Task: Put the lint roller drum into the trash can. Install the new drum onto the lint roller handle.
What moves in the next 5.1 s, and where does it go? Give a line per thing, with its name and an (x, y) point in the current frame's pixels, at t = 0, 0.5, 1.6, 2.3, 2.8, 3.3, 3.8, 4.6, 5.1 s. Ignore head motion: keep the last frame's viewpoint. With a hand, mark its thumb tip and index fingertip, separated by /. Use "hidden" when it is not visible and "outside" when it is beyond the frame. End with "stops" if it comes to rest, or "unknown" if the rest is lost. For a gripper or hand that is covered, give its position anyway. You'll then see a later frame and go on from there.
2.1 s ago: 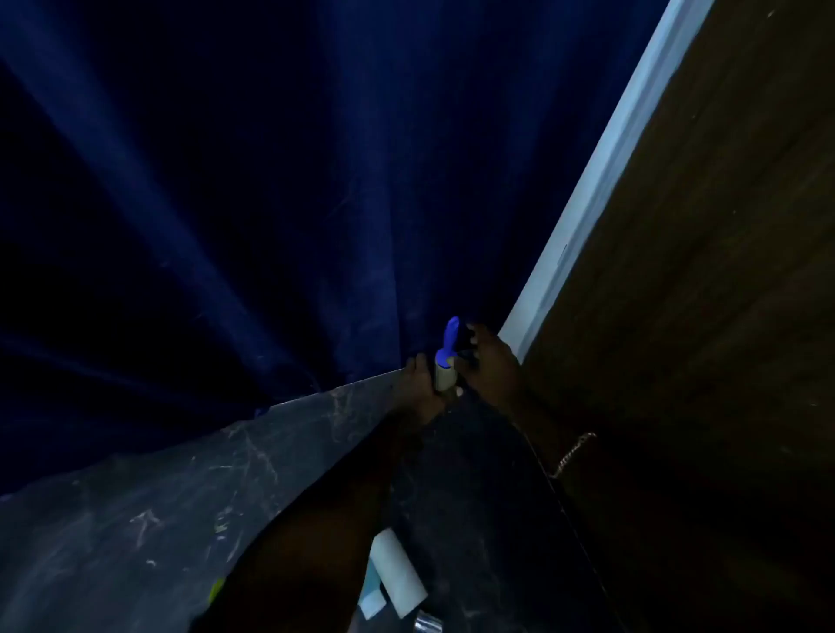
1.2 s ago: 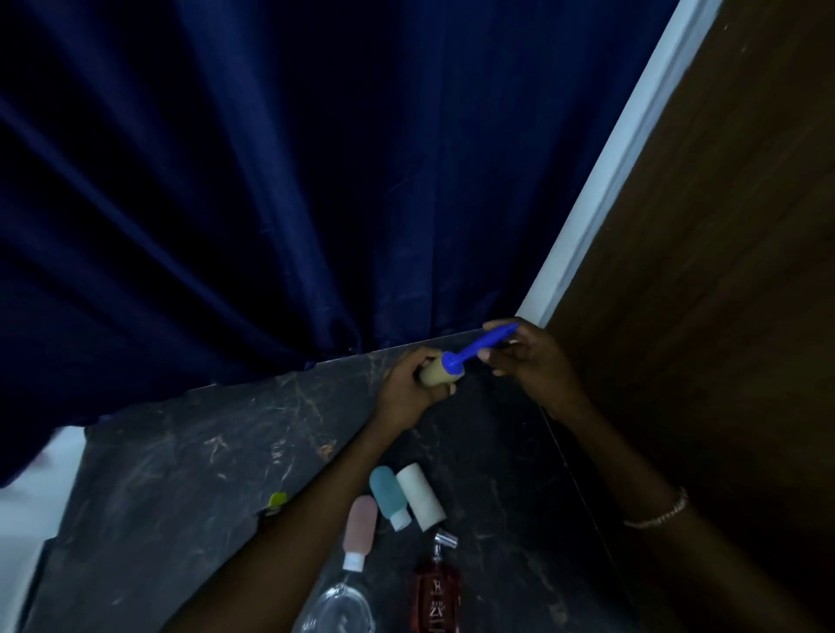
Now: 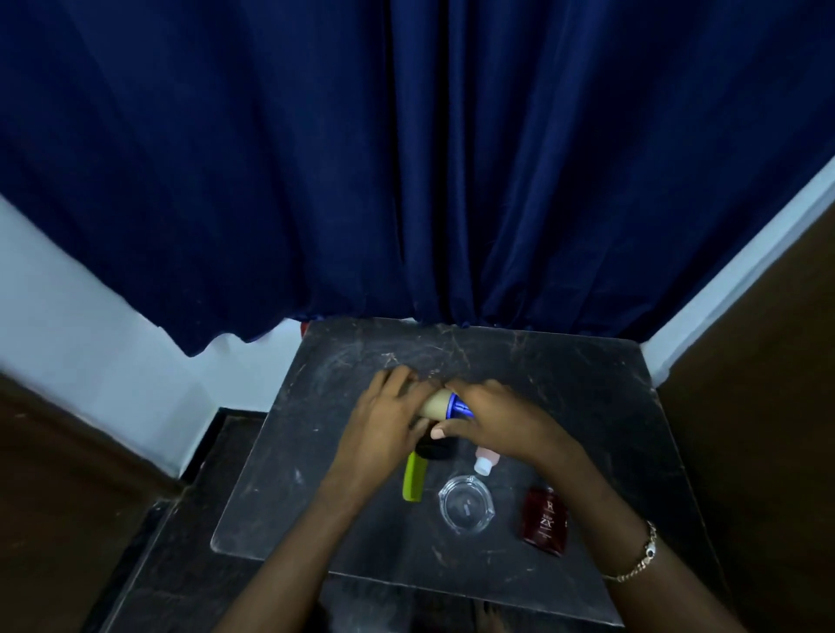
blue lint roller handle: (467, 411) (378, 453) (206, 622) (274, 616) outside outside (227, 599) (488, 457) (614, 422)
beige used lint roller drum: (432, 403) (338, 444) outside outside outside outside outside hidden hidden
left hand: (428, 420)/(437, 381) (331, 472)/(335, 434) outside outside outside outside outside/(118, 591) (434, 485)/(413, 420) (539, 456)/(556, 417)
right hand: (432, 430)/(444, 398) (364, 483)/(377, 443) outside outside/(279, 612) outside outside (197, 623)/(228, 589) (467, 462)/(485, 453) (597, 420)/(612, 425)

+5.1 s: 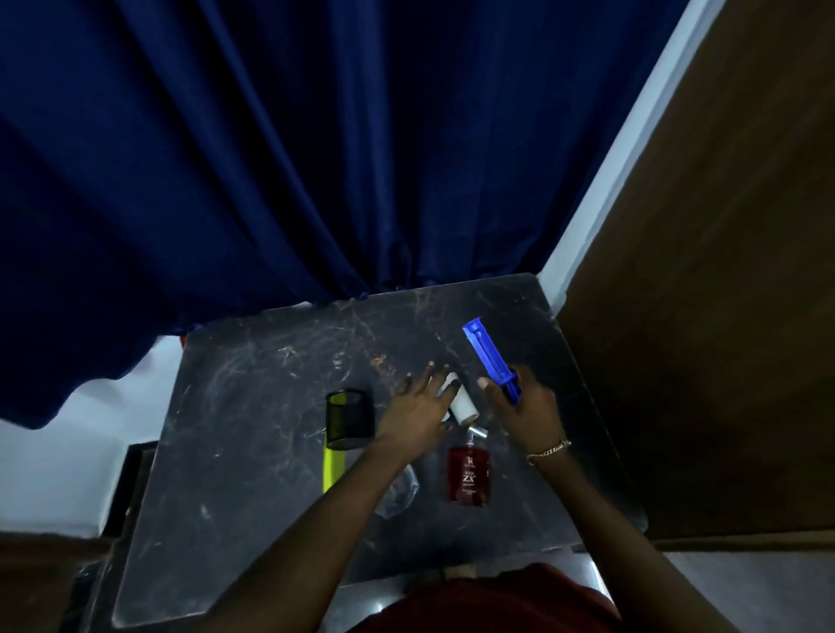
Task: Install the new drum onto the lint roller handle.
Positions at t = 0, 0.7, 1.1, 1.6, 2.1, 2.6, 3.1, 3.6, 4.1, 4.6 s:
blue lint roller handle: (501, 373) (535, 375) (540, 375) (502, 396) (489, 386) (493, 388) (489, 346) (521, 309) (519, 309) (487, 324)
white new lint roller drum: (461, 399) (464, 407) (463, 354) (430, 369) (455, 369) (452, 367) (459, 327) (506, 292) (506, 291) (472, 305)
left hand: (444, 422)/(454, 377) (469, 404)/(473, 395) (475, 371)/(467, 339) (437, 389)/(441, 349) (458, 392)/(472, 354) (455, 386)/(463, 351) (457, 361)/(463, 302) (436, 355)/(413, 313) (441, 358)/(420, 321) (439, 362)/(418, 329)
right hand: (484, 378)/(502, 376) (520, 381)/(531, 372) (524, 384)/(534, 378) (489, 413)/(491, 385) (458, 405)/(472, 329) (500, 383)/(493, 406) (500, 351)/(498, 364) (529, 316)/(528, 319) (524, 310)/(525, 316) (492, 327)/(497, 338)

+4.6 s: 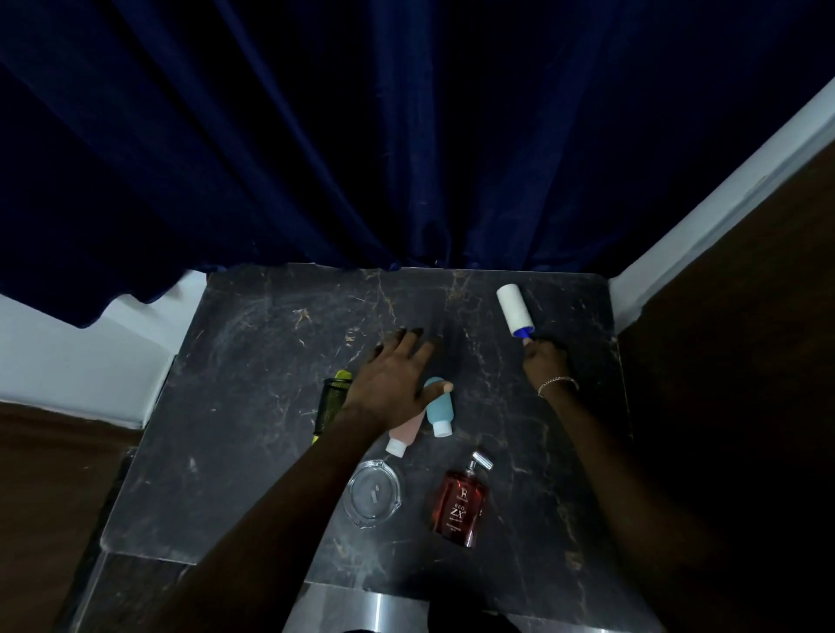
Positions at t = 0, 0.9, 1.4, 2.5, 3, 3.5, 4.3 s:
blue lint roller handle: (526, 337) (565, 321) (531, 332) hidden (534, 341) (480, 364) (530, 345)
white new lint roller drum: (514, 308) (553, 293) (515, 305) hidden (518, 313) (458, 339) (511, 314)
right hand: (531, 344)/(535, 356) (568, 328)/(571, 333) (533, 340)/(543, 342) unknown

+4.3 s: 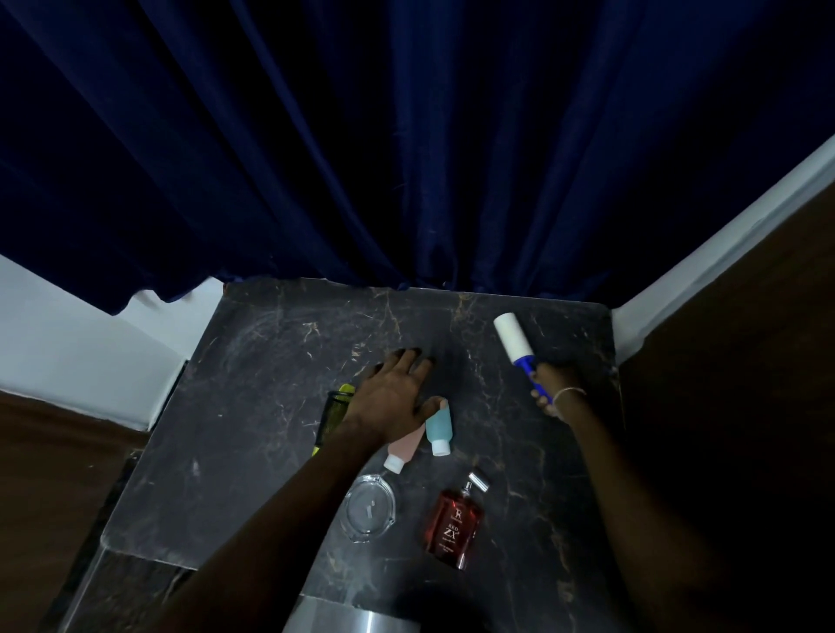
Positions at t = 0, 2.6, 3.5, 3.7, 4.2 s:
blue lint roller handle: (530, 369) (508, 356) (572, 294) (576, 296) (577, 299)
white new lint roller drum: (513, 338) (497, 332) (556, 312) (562, 313) (564, 317)
left hand: (444, 399)/(431, 355) (436, 377)/(441, 337) (563, 323)/(559, 306) (569, 321)/(566, 306) (578, 322)/(569, 303)
right hand: (536, 377)/(535, 384) (511, 359)/(509, 371) (578, 287)/(588, 273) (579, 289)/(586, 276) (581, 293)/(585, 282)

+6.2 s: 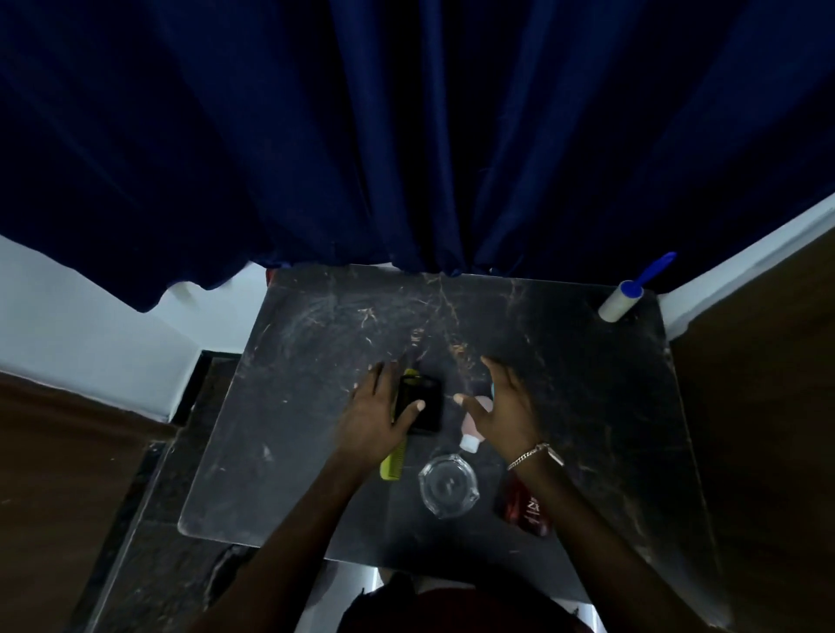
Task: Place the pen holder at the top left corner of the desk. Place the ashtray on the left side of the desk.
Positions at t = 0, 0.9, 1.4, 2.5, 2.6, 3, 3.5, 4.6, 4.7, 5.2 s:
black mesh pen holder: (419, 405) (415, 403) (376, 376) (292, 286) stops
left hand: (420, 400)/(390, 363) (409, 399)/(401, 408) (367, 378)/(358, 370) (292, 304)/(272, 276) (293, 304)/(273, 277) (294, 311)/(274, 282) (284, 325)/(259, 305) (447, 472)/(437, 426) (447, 481)/(435, 435) (432, 489)/(421, 470)
right hand: (457, 398)/(483, 361) (417, 397)/(425, 408) (373, 378)/(384, 371) (302, 304)/(308, 275) (301, 303)/(308, 273) (298, 305)/(309, 267) (312, 322)/(324, 277) (473, 481)/(487, 434) (473, 484)/(488, 442) (469, 489)/(476, 482)

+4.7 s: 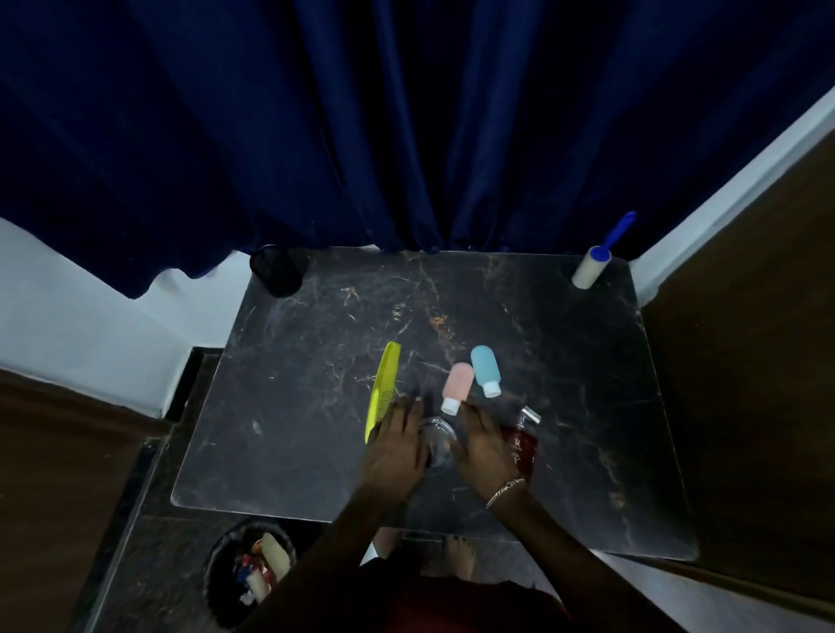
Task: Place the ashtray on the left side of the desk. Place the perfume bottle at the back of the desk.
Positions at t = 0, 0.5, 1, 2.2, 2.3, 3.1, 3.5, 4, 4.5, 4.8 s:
clear glass ashtray: (437, 442) (431, 443) (423, 442) (274, 336) (273, 335) (271, 332) (265, 330) stops
left hand: (426, 438)/(414, 397) (413, 448)/(403, 432) (397, 448)/(399, 439) (246, 341)/(247, 337) (246, 338)/(245, 334) (245, 335)/(245, 331) (238, 329)/(236, 326) (255, 344)/(251, 320) (338, 383)/(340, 353) (402, 409)/(404, 375)
right hand: (450, 439)/(464, 400) (448, 445)/(456, 440) (444, 444)/(441, 442) (282, 333)/(284, 328) (280, 331)/(281, 326) (276, 328)/(279, 325) (266, 329)/(275, 318) (283, 350)/(304, 324) (357, 387)/(380, 357) (419, 409)/(442, 376)

